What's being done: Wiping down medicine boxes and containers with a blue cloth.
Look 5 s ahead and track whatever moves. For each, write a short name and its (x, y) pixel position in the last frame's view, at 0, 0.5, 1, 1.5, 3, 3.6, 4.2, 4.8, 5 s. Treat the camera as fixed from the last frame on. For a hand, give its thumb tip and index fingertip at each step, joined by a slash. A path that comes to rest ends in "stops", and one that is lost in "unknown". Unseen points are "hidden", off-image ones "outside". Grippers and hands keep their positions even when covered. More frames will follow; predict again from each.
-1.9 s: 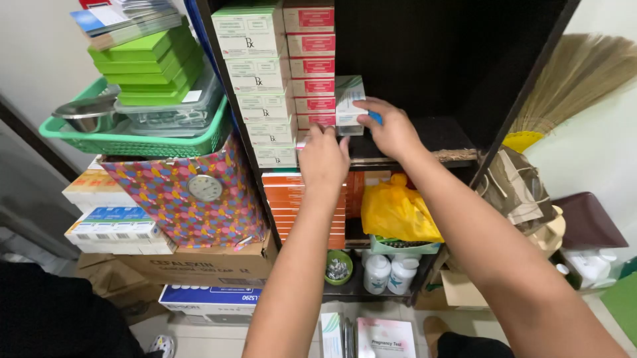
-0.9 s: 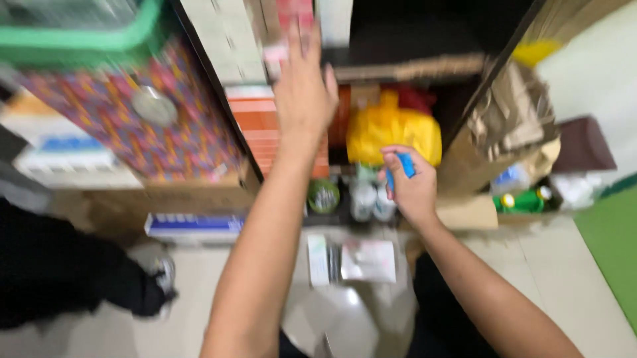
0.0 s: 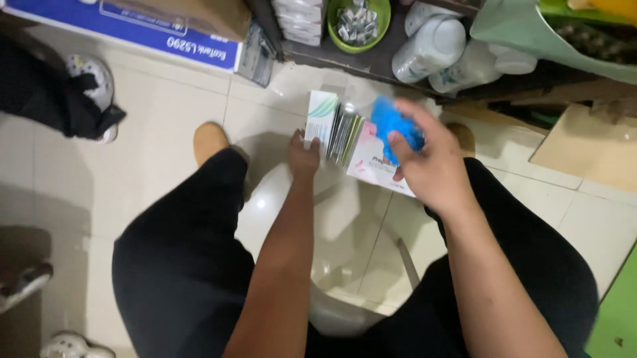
blue cloth: (395, 129) (378, 145) (329, 248) (383, 211) (346, 219) (371, 205) (348, 232) (359, 238) (432, 227)
white medicine box with green stripes: (320, 120) (320, 123) (339, 189) (363, 213) (355, 196) (350, 196) (346, 202) (354, 215) (360, 244)
left hand: (317, 141)/(298, 132) (317, 141)/(299, 132) (305, 186)/(326, 168) (339, 208)/(357, 205) (327, 200)/(335, 182) (334, 204)/(341, 175) (316, 203)/(337, 185) (335, 207)/(364, 223) (359, 236)/(386, 237)
right hand: (394, 137)/(394, 105) (386, 151)/(376, 136) (334, 261)/(330, 241) (379, 219)/(381, 208) (348, 229)/(344, 226) (358, 208)/(367, 203) (350, 236)/(349, 228) (365, 238)/(360, 236) (415, 236)/(435, 216)

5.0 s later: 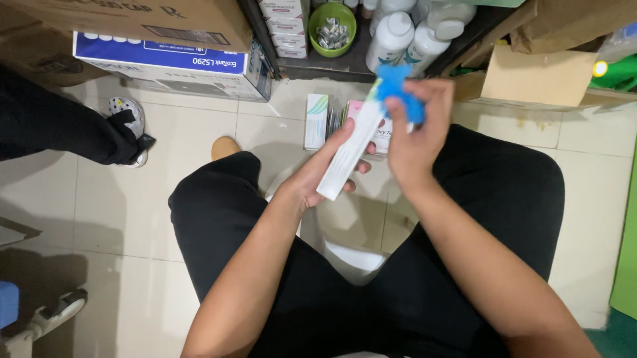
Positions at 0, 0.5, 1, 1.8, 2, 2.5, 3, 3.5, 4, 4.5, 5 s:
blue cloth: (397, 91) (379, 101) (326, 153) (371, 104) (363, 117) (389, 92) (341, 136) (341, 138) (374, 107) (358, 128) (358, 127)
white medicine box with green stripes: (353, 142) (350, 132) (335, 121) (349, 133) (344, 133) (348, 142) (316, 125) (314, 131) (324, 118) (334, 123) (333, 122)
left hand: (347, 115)/(373, 137) (328, 113)/(357, 129) (307, 107)/(332, 117) (337, 120)/(342, 113) (326, 114)/(336, 115) (336, 122)/(351, 124) (301, 111)/(320, 118) (302, 118)/(320, 129) (324, 112)/(298, 113) (338, 134)/(345, 102) (330, 131)/(343, 103)
right hand: (385, 98)/(398, 86) (368, 101)/(383, 108) (322, 159)/(323, 151) (361, 105)/(366, 98) (355, 118)/(360, 113) (376, 97)/(388, 92) (336, 141)/(339, 132) (335, 141)/(341, 140) (368, 111)/(378, 105) (347, 131)/(358, 123) (346, 130)/(354, 124)

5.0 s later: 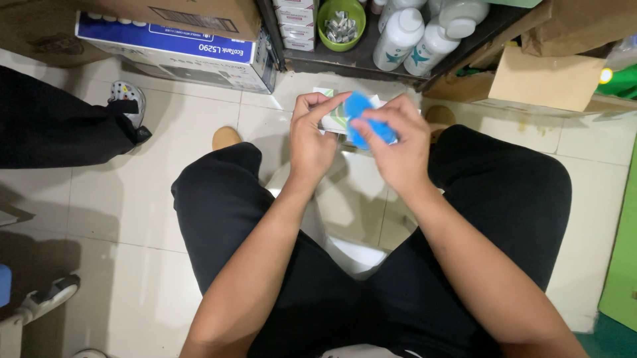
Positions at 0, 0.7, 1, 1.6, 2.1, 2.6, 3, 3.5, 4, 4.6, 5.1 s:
blue cloth: (365, 119) (368, 128) (362, 149) (394, 127) (407, 127) (550, 68) hidden hidden hidden hidden (422, 43)
white medicine box with green stripes: (338, 113) (307, 92) (301, 99) (357, 82) (371, 79) outside hidden hidden hidden hidden hidden
left hand: (335, 122)/(350, 94) (260, 84)/(316, 83) (267, 81)/(310, 82) (334, 97)/(333, 85) (365, 120)/(345, 90) (461, 37)/outside unknown
right hand: (352, 122)/(361, 116) (356, 128)/(359, 121) (354, 133)/(341, 114) (361, 124)/(367, 93) (375, 119)/(381, 86) (485, 45)/outside unknown

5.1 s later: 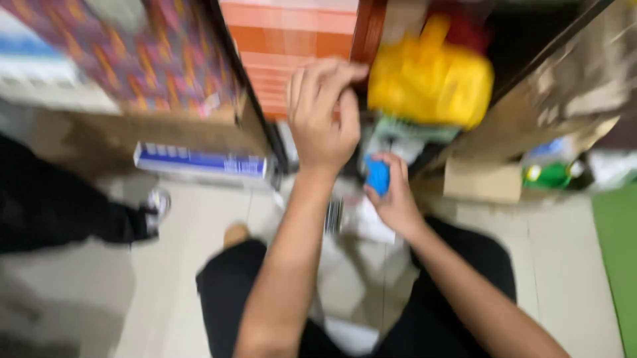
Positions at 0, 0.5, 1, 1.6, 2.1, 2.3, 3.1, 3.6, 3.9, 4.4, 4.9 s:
blue cloth: (376, 175) (363, 199) (358, 197) (351, 196) (360, 218) (347, 230) (338, 239) (334, 254) (374, 214) (369, 212) (369, 217)
white medicine box with green stripes: (320, 217) (320, 217) (318, 194) (332, 208) (350, 252) (350, 247) (344, 242) (341, 241) (356, 247) (347, 250) (347, 252)
left hand: (347, 82)/(371, 67) (322, 233)/(311, 221) (322, 217)/(307, 207) (334, 217)/(325, 200) (332, 234)/(346, 232) (330, 231)/(342, 231) (327, 227)/(331, 224) (326, 229)/(323, 220) (342, 240)/(342, 226) (332, 240)/(334, 219) (342, 228)/(342, 217)
right hand: (366, 188)/(373, 156) (362, 199)/(363, 199) (350, 203)/(351, 195) (343, 200)/(345, 190) (361, 221)/(364, 213) (354, 240)/(350, 234) (341, 245)/(340, 243) (341, 265)/(336, 261) (371, 218)/(372, 211) (368, 214)/(368, 208) (365, 218)/(369, 213)

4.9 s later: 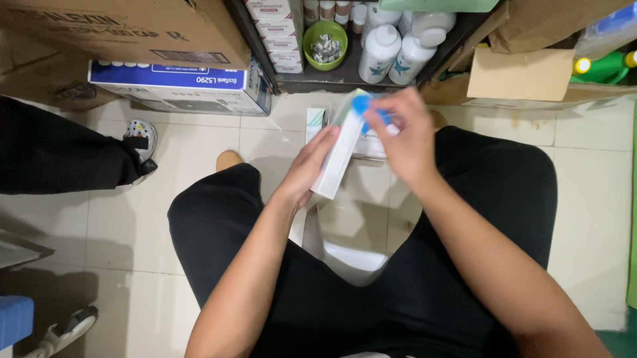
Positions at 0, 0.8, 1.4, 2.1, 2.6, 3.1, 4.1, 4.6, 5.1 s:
blue cloth: (370, 111) (342, 133) (340, 136) (322, 172) (339, 146) (333, 152) (378, 111) (359, 131) (370, 124)
white medicine box with green stripes: (339, 145) (337, 142) (338, 147) (322, 137) (325, 143) (304, 142) (340, 141) (329, 136) (338, 141)
left hand: (336, 126)/(336, 120) (320, 135)/(341, 137) (313, 123)/(335, 135) (305, 120)/(305, 117) (312, 123)/(326, 127) (298, 126)/(313, 130) (347, 153)/(337, 119) (337, 138)/(337, 113) (343, 146)/(340, 112)
right hand: (365, 113)/(370, 105) (344, 143)/(343, 141) (341, 144)/(339, 140) (329, 182)/(325, 182) (338, 157)/(341, 150) (330, 163)/(329, 155) (385, 103)/(388, 103) (356, 132)/(362, 127) (378, 125)/(377, 121)

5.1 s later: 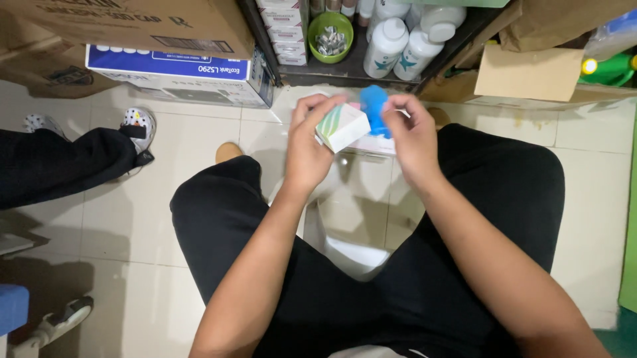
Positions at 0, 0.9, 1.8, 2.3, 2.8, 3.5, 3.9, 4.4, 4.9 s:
blue cloth: (375, 109) (352, 157) (392, 128) (487, 53) hidden hidden hidden hidden outside
white medicine box with green stripes: (341, 126) (295, 116) (357, 77) outside hidden hidden hidden hidden hidden
left hand: (346, 131)/(345, 95) (258, 94)/(299, 82) (353, 126)/(340, 85) (393, 33)/outside unknown
right hand: (383, 110)/(383, 106) (315, 172)/(329, 105) (365, 124)/(371, 90) (424, 45)/outside unknown

